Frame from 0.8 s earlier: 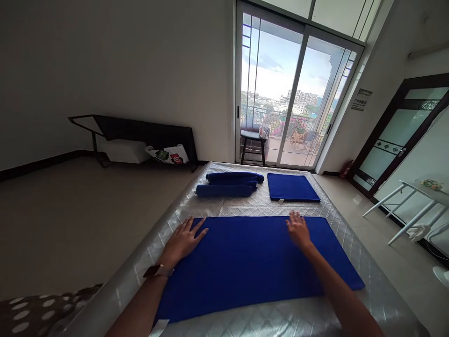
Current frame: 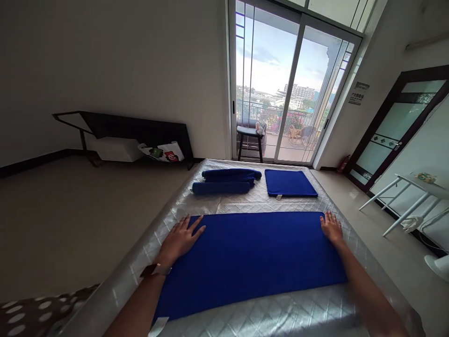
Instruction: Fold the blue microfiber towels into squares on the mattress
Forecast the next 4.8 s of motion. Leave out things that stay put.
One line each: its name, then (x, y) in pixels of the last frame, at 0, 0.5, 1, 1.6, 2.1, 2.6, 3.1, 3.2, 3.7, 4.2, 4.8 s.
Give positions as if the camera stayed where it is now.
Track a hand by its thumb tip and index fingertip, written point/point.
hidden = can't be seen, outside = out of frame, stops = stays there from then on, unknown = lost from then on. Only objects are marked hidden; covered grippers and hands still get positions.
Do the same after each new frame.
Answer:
left hand: (203, 227)/(200, 214) (203, 228)/(200, 215) (200, 227)/(195, 215) (194, 276)/(192, 254) (194, 276)/(193, 255) (204, 237)/(201, 224) (210, 222)/(204, 212) (211, 221)/(204, 212) (212, 221)/(205, 211) (212, 222)/(204, 212) (263, 233)/(265, 229)
right hand: (310, 219)/(314, 212) (256, 258)/(260, 239) (330, 250)/(335, 238) (326, 248)/(329, 235) (238, 242)/(242, 226) (315, 216)/(319, 211) (313, 217)/(318, 211) (313, 217)/(318, 211) (274, 220)/(274, 211) (311, 214)/(312, 207) unknown

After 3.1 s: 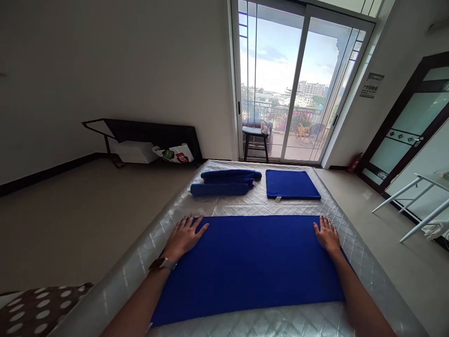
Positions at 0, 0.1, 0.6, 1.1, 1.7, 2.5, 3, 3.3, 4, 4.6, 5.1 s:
blue microfiber towel: (255, 260) (255, 260) (255, 260) (255, 260) (255, 260) (251, 259) (236, 264) (216, 264) (211, 268) (198, 275) (232, 274)
left hand: (206, 225)/(201, 214) (206, 224)/(202, 214) (208, 224)/(202, 213) (207, 224)/(202, 214) (257, 239)/(260, 234) (353, 288)/(353, 293) (250, 288)/(260, 281) (162, 308)/(170, 300) (130, 314)/(139, 310) (86, 311)/(113, 280) unknown
right hand: (314, 222)/(321, 214) (315, 222)/(321, 215) (271, 224)/(272, 214) (312, 217)/(314, 210) unknown

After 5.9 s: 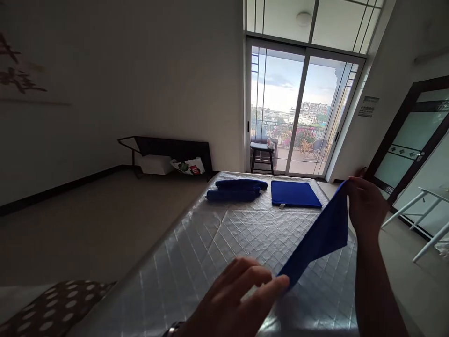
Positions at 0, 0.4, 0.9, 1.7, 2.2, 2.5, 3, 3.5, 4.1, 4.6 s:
blue microfiber towel: (324, 232) (269, 248) (251, 257) (249, 249) (248, 248) (249, 268) (261, 224) (260, 246) (261, 253) (260, 255)
left hand: (266, 290)/(285, 280) (233, 273)/(236, 274) (203, 288)/(205, 290) (200, 277)/(203, 273) (191, 253)/(191, 253) (181, 237)/(182, 236) (215, 187)/(212, 186) (218, 262)/(216, 267) (212, 278)/(214, 280) (235, 268)/(240, 263)
right hand: (345, 181)/(345, 178) (248, 208)/(245, 206) (297, 275)/(289, 271) (293, 285)/(286, 279) (312, 266)/(302, 259) (330, 254)/(318, 245) (317, 197)/(310, 195) (301, 264)/(296, 268) (311, 289)/(298, 287) (287, 258)/(285, 248)

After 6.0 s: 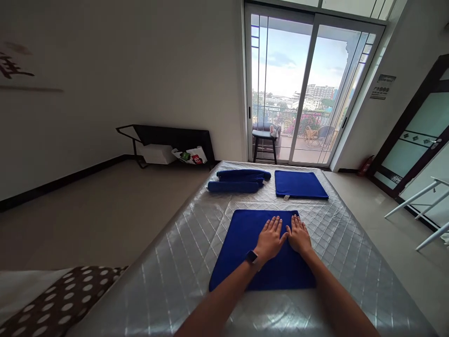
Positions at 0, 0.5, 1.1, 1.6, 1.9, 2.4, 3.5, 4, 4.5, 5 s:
left hand: (284, 232)/(280, 219) (245, 224)/(239, 214) (242, 225)/(236, 216) (277, 227)/(277, 219) (242, 217)/(238, 208) (242, 218)/(237, 208) (240, 219)/(236, 208) (242, 217)/(237, 208) (241, 218)/(237, 208) (283, 221)/(282, 212)

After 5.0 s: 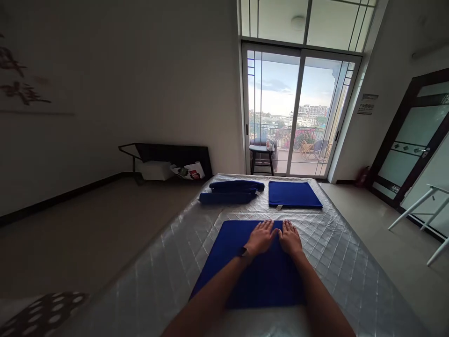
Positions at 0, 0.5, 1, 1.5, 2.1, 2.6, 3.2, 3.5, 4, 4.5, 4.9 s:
left hand: (275, 231)/(274, 223) (241, 235)/(239, 224) (233, 227)/(229, 219) (233, 226)/(227, 219) (255, 246)/(254, 234) (232, 240)/(227, 229) (233, 237)/(227, 227) (278, 256)/(277, 242) (231, 261)/(231, 246) (232, 263)/(226, 246) (230, 264)/(224, 248)
right hand: (279, 230)/(282, 220) (279, 228)/(283, 219) (279, 229)/(284, 220) (279, 239)/(285, 228) (279, 239)/(285, 228) (282, 243)/(286, 232) (281, 254)/(287, 240) (284, 256)/(287, 240) (282, 254)/(287, 240) (282, 266)/(286, 250) (281, 267)/(286, 251)

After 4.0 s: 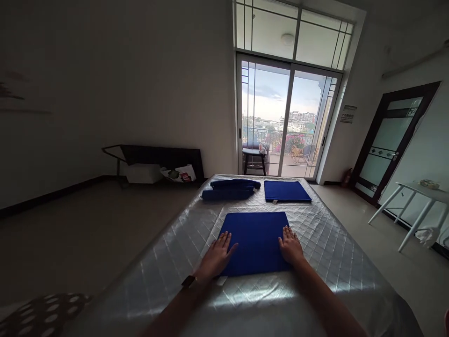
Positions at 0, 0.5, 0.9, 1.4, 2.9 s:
left hand: (237, 246)/(234, 234) (237, 247)/(230, 235) (236, 248)/(229, 236) (279, 248)/(276, 236) (280, 260)/(276, 243)
right hand: (279, 237)/(283, 227) (280, 246)/(283, 234) (279, 246)/(283, 235) (281, 247)/(283, 235) (283, 255)/(285, 242)

